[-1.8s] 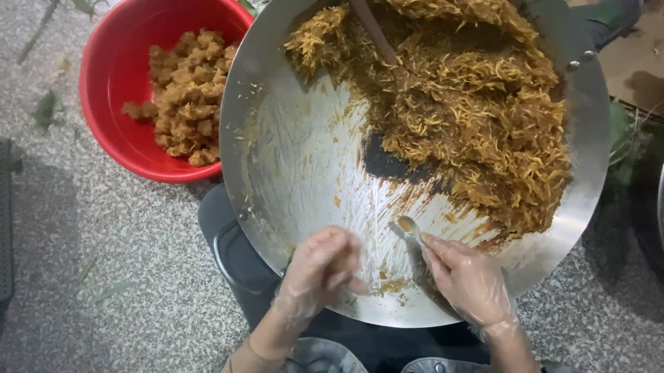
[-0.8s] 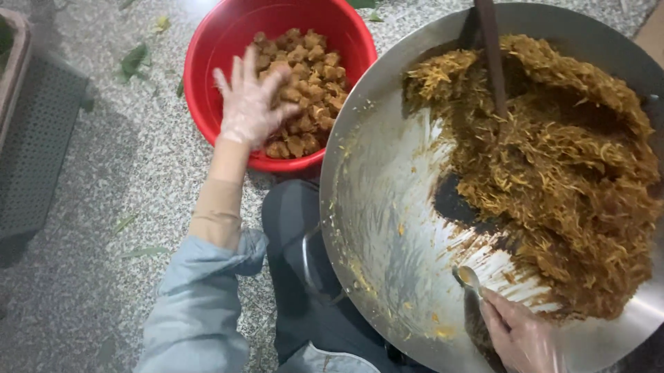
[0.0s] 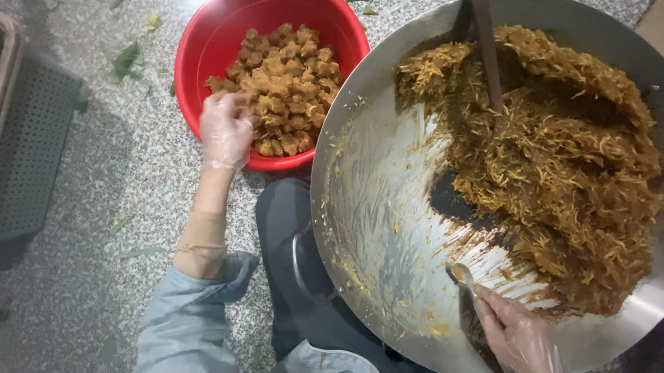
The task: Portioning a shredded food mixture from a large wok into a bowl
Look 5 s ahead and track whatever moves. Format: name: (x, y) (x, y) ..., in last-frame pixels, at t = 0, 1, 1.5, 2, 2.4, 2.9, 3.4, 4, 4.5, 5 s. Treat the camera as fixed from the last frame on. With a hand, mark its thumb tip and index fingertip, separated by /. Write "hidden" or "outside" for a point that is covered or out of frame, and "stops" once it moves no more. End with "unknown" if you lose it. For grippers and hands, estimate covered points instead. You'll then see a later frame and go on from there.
small metal spoon: (469, 283) (467, 282) (468, 281) (488, 276) (638, 328) (594, 312) (588, 301) (475, 329) (465, 296) (492, 276)
ball of brown shredded filling: hidden (243, 97) (247, 111) hidden hidden hidden hidden hidden hidden hidden
ball of brown shredded filling: hidden hidden hidden hidden hidden hidden hidden (461, 322) (446, 286) (435, 291)
left hand: (248, 110)/(250, 104) (216, 79)/(243, 70) (233, 96)/(239, 83) (249, 119)/(252, 108) (411, 294)/(422, 276) (462, 314)/(466, 300) (459, 312)/(468, 298) (476, 328)/(485, 310) (457, 296)/(461, 272) (447, 290)/(447, 273)
right hand: (481, 307)/(479, 287) (480, 307)/(477, 287) (481, 306)/(478, 286) (510, 315)/(502, 288) (659, 358)/(649, 350) (595, 322)/(623, 336) (609, 339)/(594, 311) (485, 355)/(471, 333) (484, 334)/(478, 310) (492, 309)/(492, 288)

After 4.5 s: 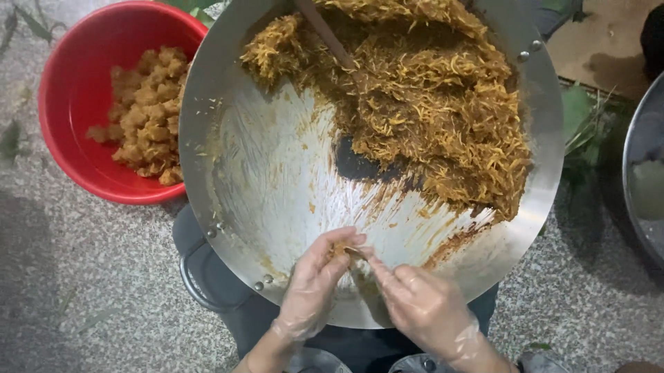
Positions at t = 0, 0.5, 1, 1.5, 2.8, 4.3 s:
small metal spoon: (358, 253) (392, 224) (389, 229) (385, 231) (360, 233) (346, 286)
ball of brown shredded filling: (340, 250) (336, 258) (339, 262) hidden hidden (315, 255)
left hand: (348, 257)/(355, 232) (341, 253)/(348, 236) (341, 248)/(350, 229) (318, 241)/(319, 288) (325, 244)/(326, 210) (324, 236)/(331, 227)
right hand: (384, 281)/(370, 262) (401, 254)/(395, 235) (399, 250)/(393, 229) (394, 251)/(389, 230) (370, 237)/(367, 241) (357, 293)/(361, 301)

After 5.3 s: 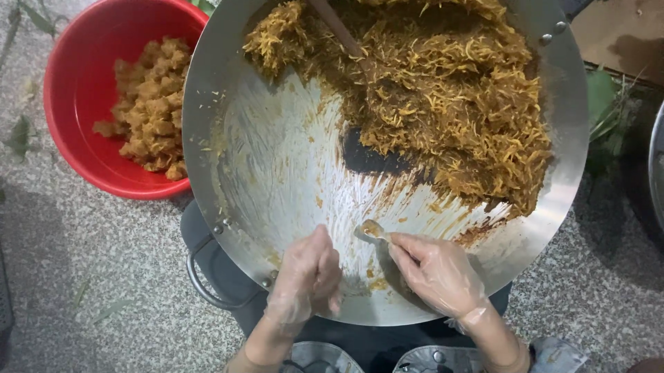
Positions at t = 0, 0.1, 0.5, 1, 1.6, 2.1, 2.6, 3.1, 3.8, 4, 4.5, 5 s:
small metal spoon: (381, 234) (381, 234) (381, 230) (349, 246) (344, 265) (377, 266) (385, 228) (377, 222) (367, 215) (372, 217) (378, 179) (381, 265)
ball of brown shredded filling: (328, 253) (328, 253) (331, 252) (328, 247) (329, 249) (318, 255) (305, 261) hidden hidden hidden hidden hidden
ball of brown shredded filling: hidden hidden hidden hidden hidden hidden hidden hidden (354, 211) (358, 211) (361, 236) (364, 265)
left hand: (327, 226)/(318, 280) (325, 224)/(318, 279) (326, 235)/(348, 231) (329, 231)/(329, 216) (338, 243)/(337, 229) (304, 224)/(316, 271) (293, 229)/(318, 267) (94, 136)/(66, 117) (313, 229)/(309, 198) (324, 224)/(327, 198) (318, 228)/(322, 204) (374, 269)/(379, 244)
right hand: (392, 250)/(389, 239) (393, 250)/(389, 239) (393, 247)/(390, 236) (373, 268)/(360, 250) (376, 286)/(354, 272) (393, 281)/(388, 265) (398, 253)/(396, 234) (429, 162)/(423, 149) (387, 214)/(369, 216) (392, 223)/(367, 214) (397, 199)/(383, 179) (385, 282)/(374, 275)

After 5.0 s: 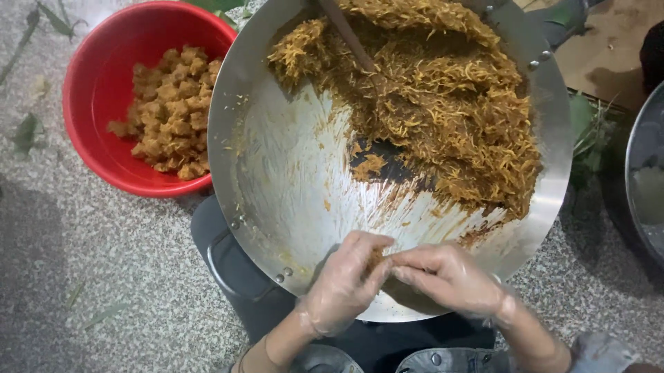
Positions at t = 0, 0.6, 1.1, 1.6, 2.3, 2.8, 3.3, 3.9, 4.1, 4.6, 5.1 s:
small metal spoon: (390, 260) (369, 251) (394, 217) (395, 217) (391, 219) (379, 172) (366, 253) (390, 187) (371, 144) (370, 233) (386, 249)
ball of brown shredded filling: (375, 259) (359, 240) (347, 243) (335, 246) hidden hidden hidden hidden hidden hidden hidden
ball of brown shredded filling: hidden hidden hidden hidden hidden (366, 169) (350, 247) (323, 241) (317, 236) (304, 223) (351, 255)
left hand: (385, 262)/(389, 239) (367, 248)/(371, 225) (334, 220)/(342, 266) (334, 222)/(353, 221) (328, 229)/(341, 254) (137, 130)/(114, 110) (333, 246)/(330, 212) (337, 234)/(346, 238) (287, 212)/(295, 250) (296, 221)/(300, 205) (366, 252)/(372, 239)
right hand: (395, 275)/(383, 270) (394, 278)/(377, 256) (404, 238)/(402, 223) (403, 240)/(402, 226) (397, 242)/(397, 227) (396, 194)/(382, 172) (378, 259)/(384, 278) (417, 199)/(393, 184) (394, 166)/(379, 146) (406, 234)/(371, 236) (411, 264)/(389, 249)

